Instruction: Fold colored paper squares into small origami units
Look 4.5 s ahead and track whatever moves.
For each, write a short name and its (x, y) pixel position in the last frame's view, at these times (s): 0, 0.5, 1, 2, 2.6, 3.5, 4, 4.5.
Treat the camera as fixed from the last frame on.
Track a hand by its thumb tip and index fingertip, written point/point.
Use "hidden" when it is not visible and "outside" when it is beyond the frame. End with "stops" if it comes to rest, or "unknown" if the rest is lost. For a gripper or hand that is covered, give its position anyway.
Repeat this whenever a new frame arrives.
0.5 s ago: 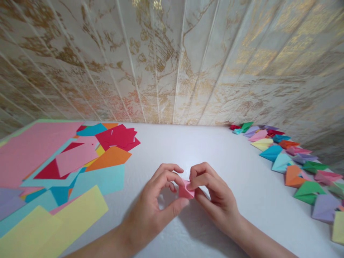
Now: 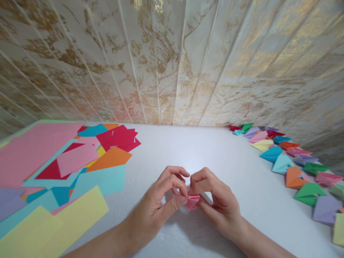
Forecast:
small pink origami piece: (192, 201) (186, 204) (185, 183) (181, 185) (182, 192) (177, 193) stops
long yellow paper strip: (54, 229) (54, 229) (54, 229) (54, 229) (54, 229) outside outside (12, 189)
lavender paper sheet: (9, 202) (9, 202) (9, 202) (9, 202) (9, 202) (9, 202) (9, 202) (9, 240)
left hand: (186, 194)/(186, 202) (183, 186)/(183, 201) (189, 189)/(187, 170) (185, 186)/(179, 198) (173, 189)/(181, 194) (44, 244)/outside (41, 237)/(45, 218) (74, 159)/(72, 150)
right hand: (194, 193)/(189, 200) (196, 197)/(188, 204) (198, 188)/(183, 188) (184, 180)/(186, 189) (187, 183)/(182, 189) (185, 197)/(182, 205) (184, 197)/(182, 204) (187, 199)/(181, 205)

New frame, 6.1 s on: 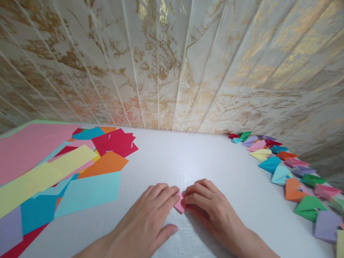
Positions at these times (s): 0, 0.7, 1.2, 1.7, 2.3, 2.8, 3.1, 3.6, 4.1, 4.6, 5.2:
small pink origami piece: (180, 203) (179, 201) (179, 202) (179, 202) (180, 201) (179, 198) (176, 200) (178, 196) (178, 198) (177, 199) (181, 191)
left hand: (173, 228)/(182, 201) (173, 194)/(171, 201) (171, 195)/(170, 202) (169, 196)/(179, 193) (172, 195)/(181, 194) (162, 196)/(170, 193) (172, 205)/(173, 208) (174, 193)/(171, 202) (170, 195)/(177, 196) (169, 196)/(176, 199) (177, 192)/(175, 189)
right hand: (188, 203)/(180, 206) (184, 192)/(185, 201) (183, 192)/(186, 200) (185, 193)/(184, 192) (191, 195)/(184, 187) (187, 196)/(185, 206) (183, 198)/(184, 207) (181, 193)/(183, 201) (184, 193)/(183, 193) (187, 194)/(181, 195) (179, 193)/(181, 194)

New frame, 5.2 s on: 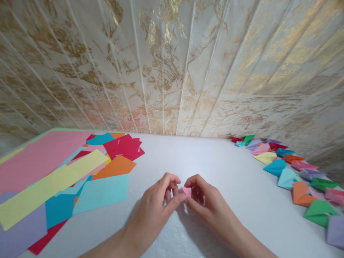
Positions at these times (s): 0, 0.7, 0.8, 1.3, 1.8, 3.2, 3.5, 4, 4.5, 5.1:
small pink origami piece: (186, 192) (188, 197) (187, 198) (187, 195) (184, 196) (185, 200) (182, 201) (190, 203) (184, 193) (185, 198)
left hand: (182, 193)/(180, 190) (187, 207)/(185, 201) (187, 208)/(186, 202) (187, 208)/(186, 200) (185, 201)/(185, 198) (190, 205)/(187, 211) (187, 202)/(182, 215) (185, 209)/(188, 210) (184, 196)/(184, 197) (186, 201)/(184, 208)
right hand: (184, 194)/(186, 195) (183, 200)/(181, 197) (183, 201)/(180, 196) (183, 199)/(175, 187) (185, 200)/(174, 179) (185, 194)/(188, 205) (182, 196)/(185, 205) (186, 191)/(187, 195) (185, 199)/(182, 197) (187, 199)/(186, 208)

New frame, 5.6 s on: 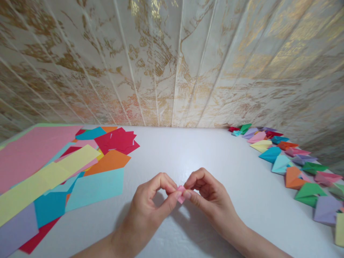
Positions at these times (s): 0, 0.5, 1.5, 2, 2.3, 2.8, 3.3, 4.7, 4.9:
small pink origami piece: (181, 194) (182, 194) (178, 190) (178, 188) (179, 190) (180, 190) (176, 187) (175, 187) (178, 186)
left hand: (181, 191)/(175, 200) (179, 191)/(174, 197) (177, 181)/(172, 203) (180, 184)/(174, 203) (182, 190)/(181, 202) (182, 193)/(182, 204) (179, 191)/(182, 183) (180, 188)/(178, 193) (181, 185)/(181, 194)
right hand: (182, 189)/(187, 190) (183, 192)/(190, 193) (182, 197)/(174, 191) (182, 190)/(182, 197) (181, 188)/(185, 192) (181, 189)/(185, 191) (185, 189)/(179, 192) (188, 188)/(186, 193) (189, 184)/(190, 189)

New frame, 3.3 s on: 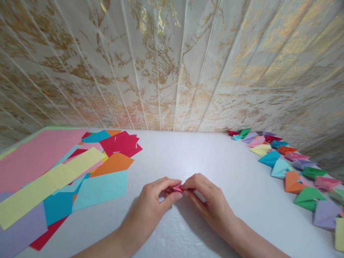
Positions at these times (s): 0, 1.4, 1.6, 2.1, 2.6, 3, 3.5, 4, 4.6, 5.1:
left hand: (181, 193)/(184, 186) (182, 190)/(180, 195) (182, 186)/(183, 195) (182, 192)/(181, 194) (182, 187)/(181, 200) (176, 183)/(182, 190) (176, 192)/(181, 185) (173, 195)/(174, 189) (174, 191)/(174, 188) (173, 194)/(176, 186)
right hand: (186, 191)/(181, 194) (189, 189)/(187, 194) (190, 185)/(191, 191) (184, 191)/(186, 197) (183, 188)/(191, 198) (187, 183)/(187, 186) (189, 186)/(186, 184) (191, 193)/(183, 186) (193, 190)/(183, 181) (191, 194)/(181, 182)

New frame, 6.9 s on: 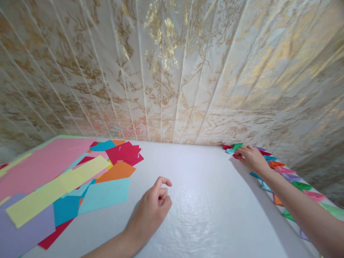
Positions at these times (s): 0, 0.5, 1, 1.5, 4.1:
long yellow paper strip: (62, 186) (62, 186) (62, 186) (62, 186) (122, 179)
left hand: (167, 196)/(170, 189) (167, 196)/(170, 190) (168, 196)/(170, 191) (168, 197)/(171, 192) (111, 179)/(117, 183)
right hand: (237, 155)/(236, 157) (232, 155)/(233, 155) (231, 155)/(230, 151) (230, 155)/(229, 151) (186, 206)/(180, 190)

